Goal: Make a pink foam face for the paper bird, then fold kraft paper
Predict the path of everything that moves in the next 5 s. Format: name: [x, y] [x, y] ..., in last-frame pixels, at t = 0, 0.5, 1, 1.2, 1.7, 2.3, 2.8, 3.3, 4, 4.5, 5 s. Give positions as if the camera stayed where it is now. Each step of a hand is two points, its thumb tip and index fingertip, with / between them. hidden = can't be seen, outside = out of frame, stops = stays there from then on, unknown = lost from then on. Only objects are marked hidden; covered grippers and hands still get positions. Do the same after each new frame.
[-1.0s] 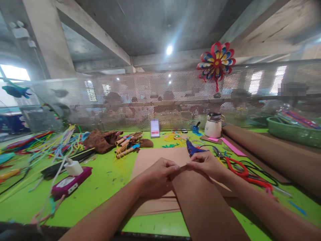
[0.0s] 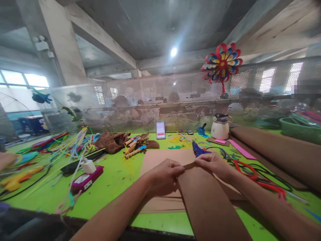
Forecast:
long brown kraft paper strip: [210, 204] [202, 203] [204, 198] [203, 197] [203, 194] [200, 195] [201, 200] [210, 211] [215, 215] [212, 214] [212, 215]
left hand: [186, 171]/[181, 178] [184, 174]/[179, 179] [185, 174]/[181, 178] [186, 174]/[183, 177] [192, 166]/[190, 172] [192, 166]/[192, 174] [193, 166]/[190, 174] [193, 166]/[189, 174] [193, 167]/[187, 175] [187, 169]/[186, 172] [192, 164]/[187, 170]

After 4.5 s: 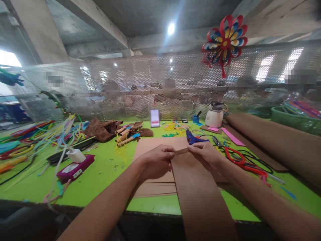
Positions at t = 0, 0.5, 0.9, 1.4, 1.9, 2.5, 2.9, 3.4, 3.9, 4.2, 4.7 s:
long brown kraft paper strip: [200, 197] [200, 198] [201, 196] [200, 199] [200, 200] [198, 199] [199, 197] [198, 193] [196, 191] [198, 193] [192, 193]
left hand: [179, 157]/[177, 160] [184, 153]/[179, 158] [184, 153]/[179, 158] [186, 155]/[179, 162] [188, 157]/[179, 163] [188, 158]/[180, 165] [181, 154]/[175, 164] [178, 152]/[174, 157] [176, 150]/[171, 156] [180, 154]/[175, 158] [175, 151]/[171, 152]
right hand: [188, 148]/[188, 154] [185, 151]/[184, 154] [186, 147]/[185, 154] [184, 152]/[185, 159] [185, 148]/[186, 157] [182, 152]/[183, 158] [188, 146]/[188, 153] [190, 143]/[190, 149] [195, 138]/[189, 141] [190, 158]/[182, 147] [193, 146]/[186, 141]

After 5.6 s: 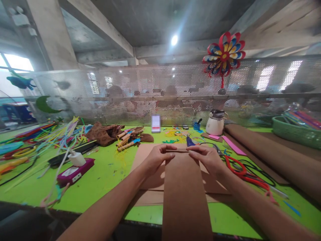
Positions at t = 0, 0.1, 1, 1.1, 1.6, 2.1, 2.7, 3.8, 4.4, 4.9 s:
long brown kraft paper strip: [185, 197] [185, 197] [198, 200] [211, 205] [204, 223] [201, 224] [202, 225] [193, 228] [197, 225] [186, 228]
left hand: [177, 155]/[176, 150] [176, 152]/[175, 149] [180, 156]/[181, 157] [179, 155]/[179, 159] [182, 168]/[181, 171] [176, 170]/[177, 170] [177, 172]/[177, 171] [174, 172]/[174, 174] [170, 171]/[170, 172] [166, 170]/[168, 171]
right hand: [190, 152]/[187, 150] [192, 150]/[188, 151] [196, 154]/[194, 160] [193, 159]/[193, 167] [183, 169]/[185, 173] [185, 170]/[185, 172] [187, 173]/[189, 174] [191, 175]/[194, 178] [190, 173]/[193, 175] [188, 174]/[191, 174]

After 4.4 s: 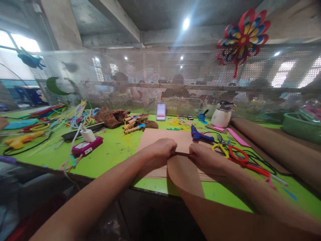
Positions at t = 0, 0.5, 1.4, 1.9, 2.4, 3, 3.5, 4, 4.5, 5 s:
long brown kraft paper strip: [195, 198] [184, 200] [183, 200] [190, 193] [187, 190] [188, 189] [191, 190] stops
left hand: [172, 153]/[172, 154] [169, 152]/[170, 153] [170, 155]/[173, 154] [184, 151]/[177, 157] [183, 153]/[182, 154] [183, 154]/[182, 156] [184, 153]/[183, 157] [183, 154]/[176, 159] [180, 154]/[175, 159] [178, 153]/[171, 158]
right hand: [191, 156]/[195, 158] [189, 157]/[192, 158] [191, 161]/[192, 161] [192, 153]/[192, 156] [185, 153]/[185, 153] [187, 155]/[187, 160] [187, 153]/[185, 158] [187, 153]/[195, 160] [191, 153]/[192, 160] [191, 151]/[195, 159]

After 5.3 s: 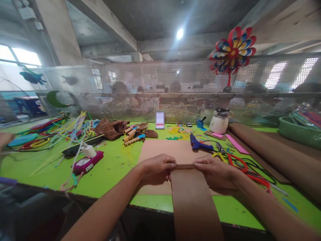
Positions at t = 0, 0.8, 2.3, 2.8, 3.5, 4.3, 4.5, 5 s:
long brown kraft paper strip: [194, 204] [174, 191] [168, 185] [172, 188] stops
large scissors with yellow and red handles: [226, 155] [226, 155] [246, 149] [235, 155] [217, 167] stops
left hand: [179, 168]/[173, 172] [178, 153]/[180, 157] [168, 146]/[170, 148] [175, 154]/[179, 156] stops
right hand: [195, 166]/[198, 174] [190, 156]/[184, 164] [239, 150]/[235, 148] unknown

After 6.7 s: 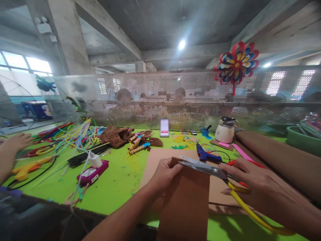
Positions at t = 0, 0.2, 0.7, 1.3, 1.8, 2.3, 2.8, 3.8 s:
large scissors with yellow and red handles: [227, 178] [225, 178] [226, 179] [226, 179] [227, 180] [227, 180] [226, 180] [240, 159]
right hand: [232, 183]/[218, 168] [230, 184]/[216, 167] [227, 187]/[218, 168] [227, 186]/[217, 169] [235, 185]/[218, 168] [234, 186]/[219, 169] [231, 185]/[216, 168] [239, 160]/[237, 156]

